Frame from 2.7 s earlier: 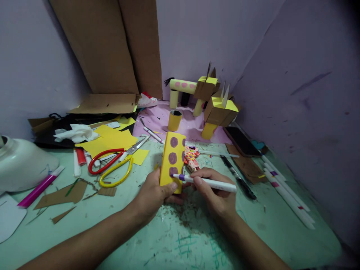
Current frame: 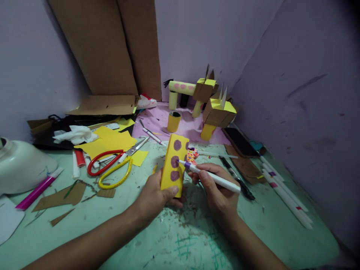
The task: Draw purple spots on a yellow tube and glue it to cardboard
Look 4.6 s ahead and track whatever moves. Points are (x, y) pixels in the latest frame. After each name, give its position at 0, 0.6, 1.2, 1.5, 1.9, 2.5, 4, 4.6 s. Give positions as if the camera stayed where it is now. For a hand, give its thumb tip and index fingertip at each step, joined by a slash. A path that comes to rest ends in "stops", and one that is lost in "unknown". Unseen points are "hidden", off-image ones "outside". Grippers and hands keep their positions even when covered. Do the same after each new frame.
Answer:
right hand: (199, 172)/(195, 169) (196, 173)/(193, 168) (198, 172)/(194, 168) (197, 172)/(194, 168) (198, 172)/(195, 167) (201, 171)/(197, 169) (201, 171)/(196, 173) (198, 174)/(194, 179)

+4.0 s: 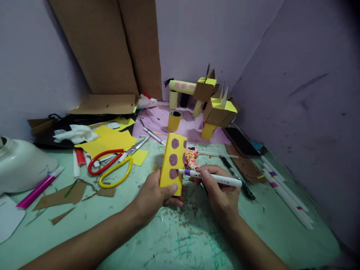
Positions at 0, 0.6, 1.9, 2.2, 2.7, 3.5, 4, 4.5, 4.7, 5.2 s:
white marker with purple tip: (212, 178) (210, 180) (213, 154) (212, 154) (211, 157) (214, 156) stops
right hand: (201, 170)/(196, 173) (198, 173)/(194, 178) (204, 147)/(201, 148) (202, 148)/(198, 149) (201, 150)/(196, 153) (205, 147)/(201, 155) (208, 146)/(204, 151) stops

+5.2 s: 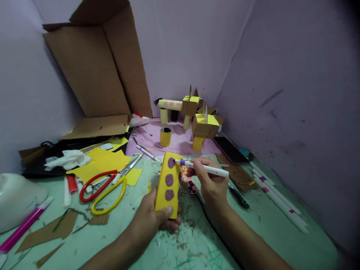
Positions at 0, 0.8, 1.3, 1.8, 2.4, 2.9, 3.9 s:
yellow tube with purple spots: (169, 184) (169, 184) (171, 186) (177, 191) (166, 179) (162, 177) (162, 177)
white marker with purple tip: (202, 168) (200, 170) (203, 158) (196, 166) (215, 159) (205, 189) (192, 191)
left hand: (179, 205)/(173, 193) (179, 206)/(174, 194) (170, 208)/(175, 202) (167, 205)/(179, 200) (177, 198)/(169, 193) (174, 193)/(168, 189) (171, 194)/(168, 188)
right hand: (195, 161)/(192, 165) (192, 163)/(189, 166) (196, 156)/(197, 148) (189, 172)/(178, 161) (207, 154)/(202, 150) (196, 184)/(192, 186) (183, 188)/(178, 186)

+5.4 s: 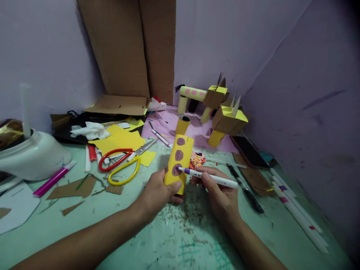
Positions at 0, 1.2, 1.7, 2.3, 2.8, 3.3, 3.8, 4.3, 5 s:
white marker with purple tip: (209, 177) (207, 180) (208, 181) (211, 178) (213, 177) (216, 176) (214, 176) (217, 174) (218, 172)
right hand: (201, 175)/(195, 172) (199, 175)/(193, 175) (199, 176)/(193, 177) (202, 174)/(196, 173) (204, 172)/(199, 171) (208, 169)/(202, 168) (207, 170)/(201, 168) (211, 169)/(204, 165) (210, 168)/(204, 164)

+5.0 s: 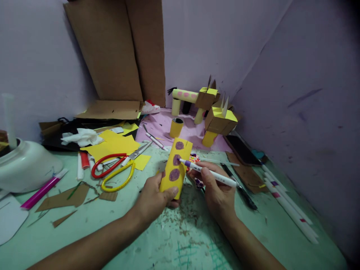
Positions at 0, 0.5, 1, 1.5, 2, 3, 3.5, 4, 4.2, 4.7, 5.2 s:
white marker with purple tip: (209, 173) (210, 173) (208, 175) (213, 174) (209, 174) (209, 175) (210, 176) (217, 169) (214, 170) (212, 170) (210, 168)
left hand: (184, 187)/(178, 176) (185, 187)/(178, 177) (184, 187)/(178, 177) (184, 187)/(178, 178) (183, 187)/(177, 178) (182, 187)/(177, 178) (182, 187)/(177, 178) (185, 188)/(177, 183) stops
right hand: (202, 169)/(196, 166) (204, 168)/(197, 165) (201, 169)/(196, 167) (210, 170)/(203, 168) (200, 170)/(198, 166) (200, 170)/(197, 167) (200, 171)/(197, 169) (210, 164)/(207, 159) (206, 165)/(204, 159) (204, 164)/(199, 160) (202, 165)/(198, 161)

